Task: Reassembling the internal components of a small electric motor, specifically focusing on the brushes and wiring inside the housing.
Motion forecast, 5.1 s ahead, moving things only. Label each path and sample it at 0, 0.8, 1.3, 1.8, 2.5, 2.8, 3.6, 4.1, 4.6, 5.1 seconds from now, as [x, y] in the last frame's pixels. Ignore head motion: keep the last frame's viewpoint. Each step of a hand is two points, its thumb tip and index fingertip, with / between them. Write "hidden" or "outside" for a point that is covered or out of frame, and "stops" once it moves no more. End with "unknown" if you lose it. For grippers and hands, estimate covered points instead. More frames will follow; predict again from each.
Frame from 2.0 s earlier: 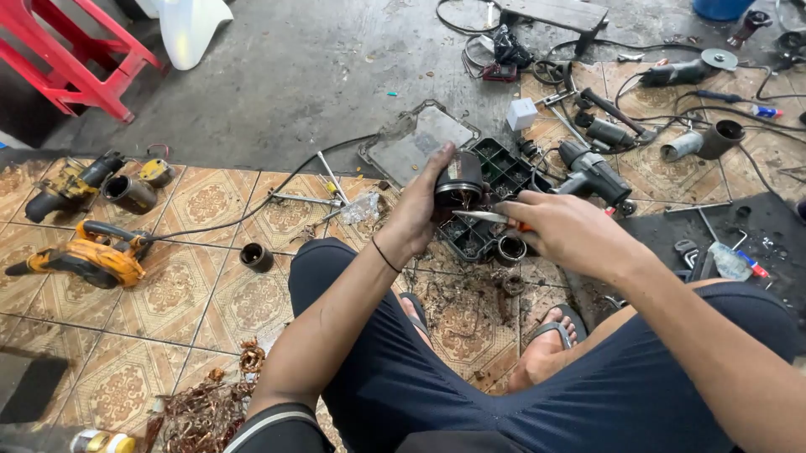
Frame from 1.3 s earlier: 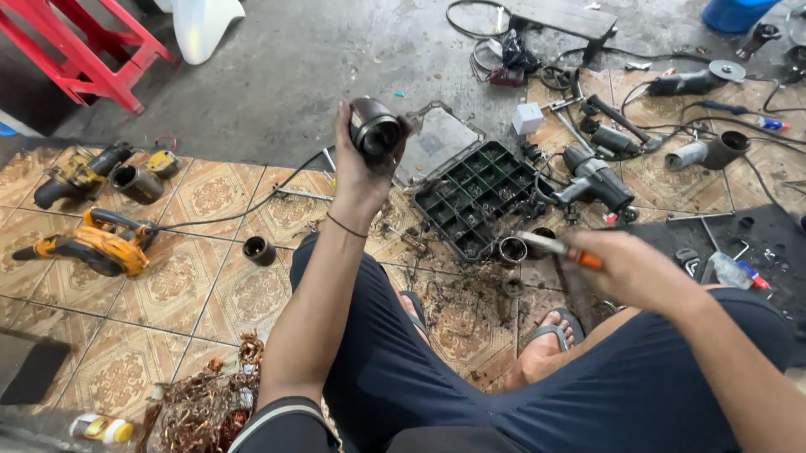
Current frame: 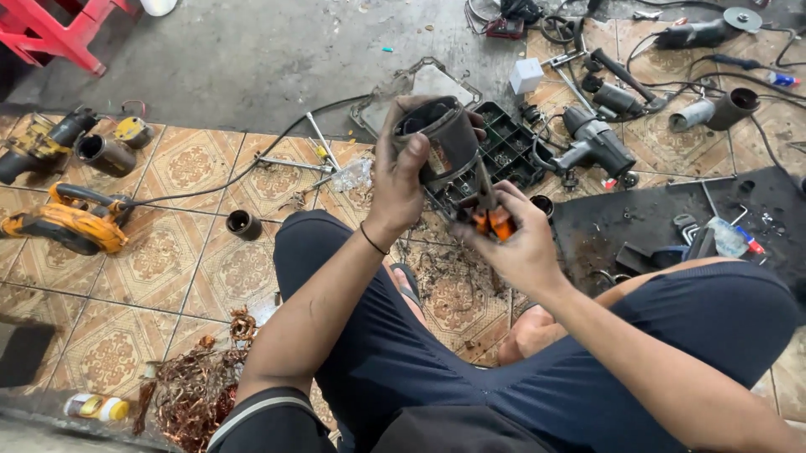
dark cylindrical motor housing: [440, 142] [442, 133] [429, 127] [435, 133] [461, 189] [475, 197] [479, 193] [487, 191] [475, 177] [488, 185]
orange-handled needle-nose pliers: [491, 210] [561, 173] [572, 171] [537, 219] [517, 265] [520, 267] [503, 281] [507, 282] [512, 277] [518, 280]
left hand: [422, 139]/[437, 100] [416, 116]/[430, 93] [387, 99]/[429, 115] [405, 118]/[431, 101] [453, 201]/[475, 153] [472, 218]/[490, 166] [471, 193]/[493, 163] [480, 184]/[499, 161] [457, 158]/[484, 155] [482, 180]/[495, 160]
right hand: [448, 230]/[471, 217] [533, 178]/[535, 175] [540, 171]/[545, 161] [532, 240]/[510, 216] [525, 285]/[510, 265] [534, 289]/[516, 267] [532, 301]/[512, 278] [528, 300]/[505, 266] [536, 299]/[515, 261] [535, 298]/[536, 285]

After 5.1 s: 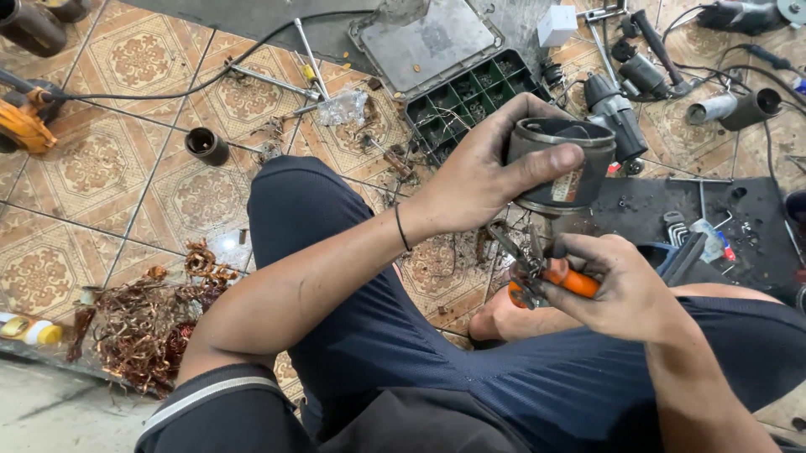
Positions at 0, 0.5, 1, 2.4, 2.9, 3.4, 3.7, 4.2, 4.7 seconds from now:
dark cylindrical motor housing: [560, 165] [564, 172] [564, 176] [564, 200] [561, 192] [564, 184] [549, 161] [496, 95] [492, 79]
orange-handled needle-nose pliers: [539, 271] [543, 275] [543, 273] [506, 274] [502, 267] [508, 265] [494, 303] [551, 222] [494, 237]
left hand: [566, 160]/[569, 131] [578, 174]/[571, 140] [573, 178]/[569, 145] [571, 230]/[578, 167] [573, 224]/[572, 157] [594, 192]/[558, 160] [571, 164]/[548, 131] [468, 66]/[516, 62] [460, 44]/[508, 47]
right hand: [552, 293]/[559, 281] [538, 306]/[528, 276] [542, 310]/[521, 268] [509, 291]/[501, 250] [503, 286]/[496, 256] [501, 281]/[505, 284] [502, 320]/[503, 310] [554, 248]/[546, 215] [504, 255]/[510, 241]

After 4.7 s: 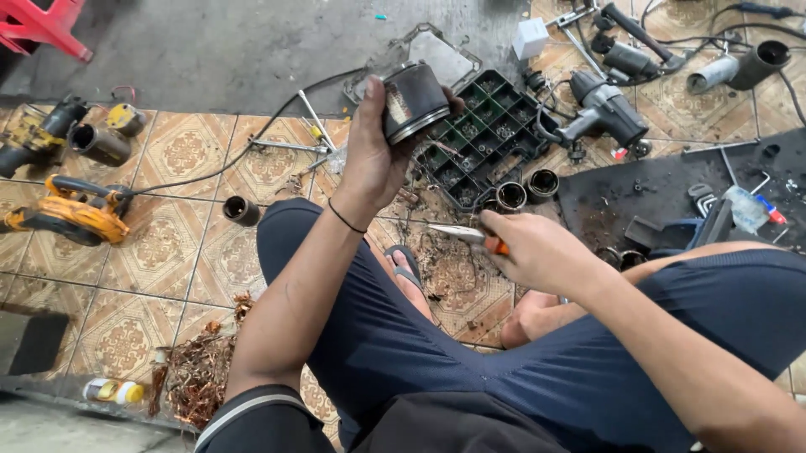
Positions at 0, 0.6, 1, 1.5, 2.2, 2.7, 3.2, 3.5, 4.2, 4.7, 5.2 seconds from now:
dark cylindrical motor housing: [413, 103] [383, 93] [444, 126] [417, 112] [465, 147] [469, 153] [456, 141] [471, 150] [471, 140] [454, 122] [457, 135]
orange-handled needle-nose pliers: [482, 238] [533, 200] [496, 204] [499, 213] [529, 204] [518, 223] [536, 215] [532, 197] [510, 197] [503, 220] [526, 201]
left hand: [368, 85]/[427, 76] [331, 83]/[385, 53] [409, 109]/[438, 92] [366, 87]/[424, 74] [426, 123]/[475, 111] [430, 139]/[481, 114] [425, 120]/[449, 117] [460, 153]/[465, 118] [484, 150]/[457, 113] [443, 115]/[443, 117] [433, 130]/[435, 116]
right hand: [495, 252]/[497, 238] [530, 217]/[530, 198] [510, 220]/[498, 183] [526, 237]/[508, 198] [535, 222]/[530, 200] [524, 242]/[508, 220] [557, 237]/[539, 203] [550, 227]/[552, 191] [541, 220]/[534, 187] [513, 238]/[523, 224] [533, 224]/[541, 211]

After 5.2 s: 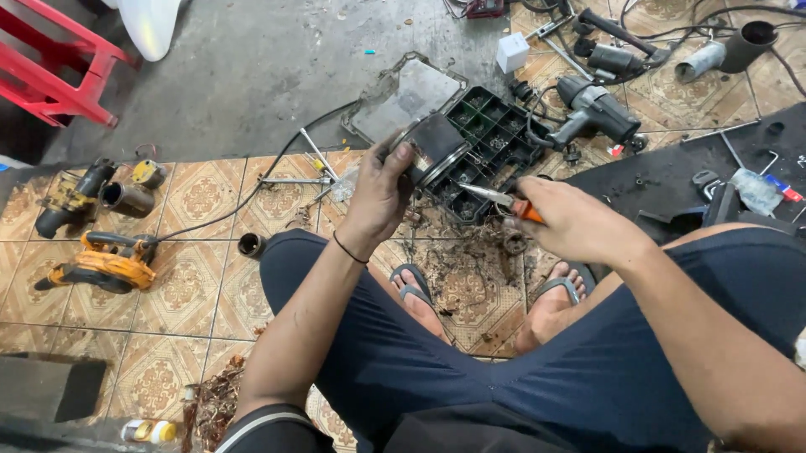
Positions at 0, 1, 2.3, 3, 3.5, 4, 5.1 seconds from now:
dark cylindrical motor housing: [432, 150] [418, 141] [421, 154] [436, 157] [444, 168] [414, 148] [452, 192]
orange-handled needle-nose pliers: [511, 203] [489, 224] [479, 232] [503, 202] [502, 214] [477, 253] [471, 255]
left hand: [405, 148]/[412, 135] [386, 133]/[401, 129] [385, 137]/[422, 126] [402, 145]/[428, 141] [415, 151]/[427, 144] [374, 137]/[407, 122] [412, 174]/[463, 159]
right hand: [521, 224]/[528, 210] [501, 243]/[508, 229] [491, 252]/[493, 232] [508, 229]/[521, 223] [488, 240]/[511, 255] [473, 276]/[493, 270] [471, 277]/[470, 262]

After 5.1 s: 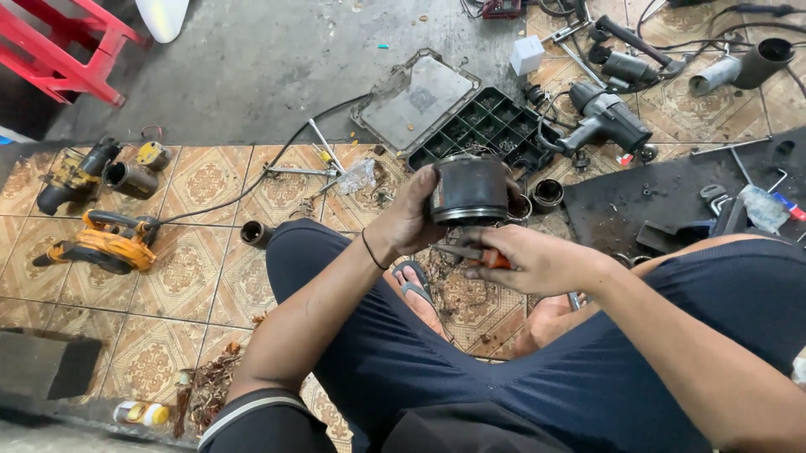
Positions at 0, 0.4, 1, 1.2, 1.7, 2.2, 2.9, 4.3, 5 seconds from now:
dark cylindrical motor housing: [470, 191] [451, 165] [466, 205] [474, 219] [481, 219] [497, 192] [479, 183] [484, 191] [473, 184]
orange-handled needle-nose pliers: [482, 255] [509, 239] [514, 238] [515, 243] [658, 213] [595, 155] [535, 190] [520, 244] [515, 242]
left hand: [431, 170]/[483, 158] [409, 178]/[453, 128] [461, 254]/[479, 160] [470, 273]/[496, 181] [472, 260]/[498, 185] [499, 228]/[511, 149] [501, 205]/[489, 148] [497, 190]/[496, 171] [492, 206]/[467, 166]
right hand: [481, 278]/[480, 263] [516, 260]/[515, 248] [502, 263]/[509, 250] [516, 262]/[516, 245] [690, 239]/[682, 200] [610, 167]/[604, 123] [570, 226]/[574, 215] [481, 224]/[503, 232] [518, 268]/[545, 302]

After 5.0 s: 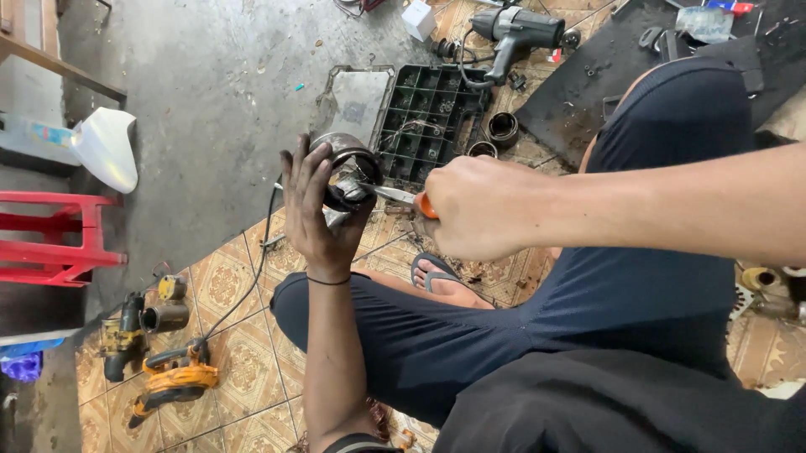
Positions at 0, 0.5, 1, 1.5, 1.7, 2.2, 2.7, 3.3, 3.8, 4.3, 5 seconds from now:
dark cylindrical motor housing: [348, 174] [356, 169] [376, 178] [377, 176] [370, 175] [388, 177] [418, 203] [431, 211] [406, 226] [419, 245] [425, 241]
orange-handled needle-nose pliers: [416, 200] [428, 214] [467, 177] [428, 183] [437, 196] [455, 206] [472, 207] [507, 215] [585, 139] [495, 181] [469, 193]
left hand: [379, 182]/[330, 163] [379, 173]/[346, 151] [404, 196]/[370, 158] [398, 192]/[372, 163] [395, 198]/[368, 156] [415, 204]/[381, 153] [433, 235]/[409, 161] [457, 232]/[432, 175] [424, 251]/[415, 196] [428, 277]/[433, 212] [433, 270]/[428, 215]
right hand: [431, 221]/[472, 235] [449, 225]/[477, 240] [496, 200]/[526, 204] [438, 201]/[471, 207] [447, 222]/[484, 218] [466, 232]/[496, 232] [484, 232]/[520, 230] [529, 239]/[553, 241] [601, 167]/[594, 157] [539, 174]/[483, 164] [500, 176]/[494, 161]

